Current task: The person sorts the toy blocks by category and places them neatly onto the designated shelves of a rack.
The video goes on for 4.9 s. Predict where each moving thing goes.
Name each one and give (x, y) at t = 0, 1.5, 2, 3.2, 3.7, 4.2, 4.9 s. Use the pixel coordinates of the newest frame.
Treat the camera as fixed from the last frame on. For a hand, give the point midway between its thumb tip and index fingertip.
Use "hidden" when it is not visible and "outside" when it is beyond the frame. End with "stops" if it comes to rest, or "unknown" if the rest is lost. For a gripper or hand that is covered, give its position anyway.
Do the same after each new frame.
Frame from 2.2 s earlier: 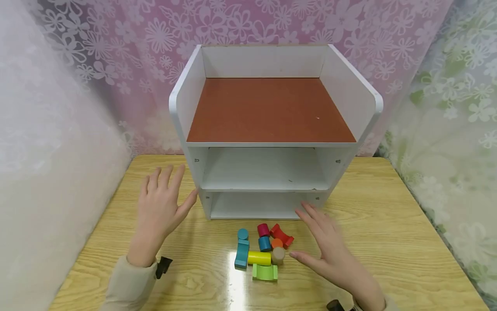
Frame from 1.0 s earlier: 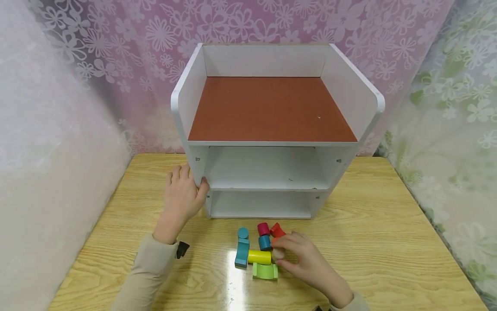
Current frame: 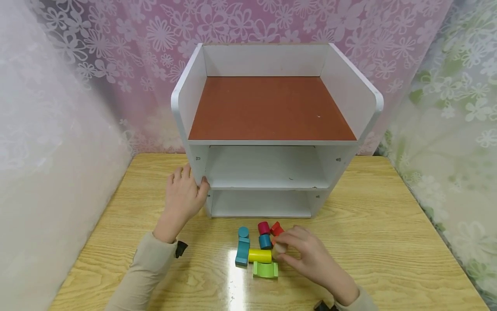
natural wood cylinder block: (279, 251) (280, 223) (275, 199) (247, 115) (241, 115) stops
right hand: (279, 249) (278, 223) (277, 196) (247, 107) (240, 106) (239, 99) (258, 126)

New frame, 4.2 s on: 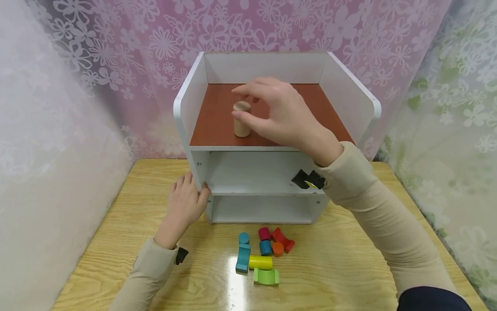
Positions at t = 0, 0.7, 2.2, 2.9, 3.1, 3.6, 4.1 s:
right hand: (240, 105) (258, 131) (261, 235) (259, 254) (260, 255) (259, 256) (258, 258)

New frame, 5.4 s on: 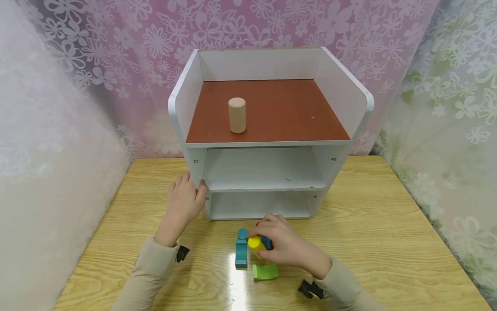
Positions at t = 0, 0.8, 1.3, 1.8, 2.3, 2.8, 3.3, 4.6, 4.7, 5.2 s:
yellow cylinder block: (256, 247) (262, 233) (271, 217) (278, 199) (289, 156) (293, 115) stops
right hand: (257, 244) (264, 230) (273, 215) (280, 196) (295, 153) (300, 110) (295, 108) (296, 100) (296, 102) (288, 135)

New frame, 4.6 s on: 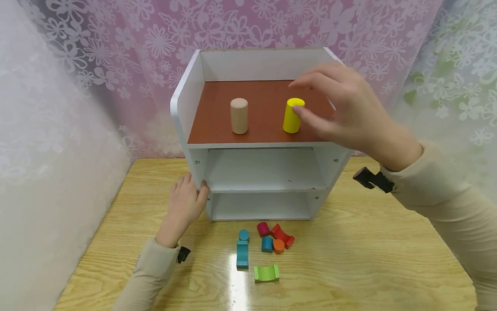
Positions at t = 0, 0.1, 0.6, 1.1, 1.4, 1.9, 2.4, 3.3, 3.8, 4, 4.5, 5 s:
right hand: (299, 101) (299, 102) (291, 135) (282, 171) (276, 194) (267, 219) (257, 232) (245, 252) (245, 254) (245, 254) (245, 254) (243, 249)

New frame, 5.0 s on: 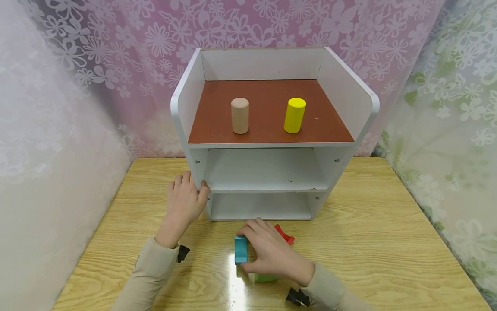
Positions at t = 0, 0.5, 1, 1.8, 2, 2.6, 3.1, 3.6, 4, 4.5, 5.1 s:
teal arch block: (241, 250) (242, 229) (237, 202) (231, 174) stops
right hand: (244, 249) (244, 228) (240, 201) (234, 173) (235, 172) (237, 170) (246, 182) (262, 207) (272, 234) (272, 254) (266, 269)

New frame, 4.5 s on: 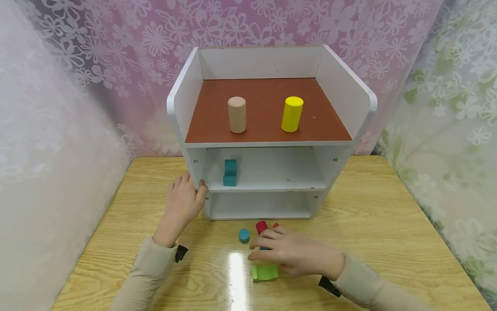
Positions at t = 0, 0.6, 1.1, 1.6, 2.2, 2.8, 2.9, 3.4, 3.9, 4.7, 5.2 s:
lime green arch block: (265, 273) (264, 275) (263, 276) (262, 277) (264, 275) (261, 268) (261, 265) (262, 243) (263, 214) (262, 173) (263, 173)
right hand: (270, 254) (263, 268) (264, 268) (269, 267) (269, 270) (265, 267) (265, 264) (265, 243) (268, 214) (267, 173) (267, 172)

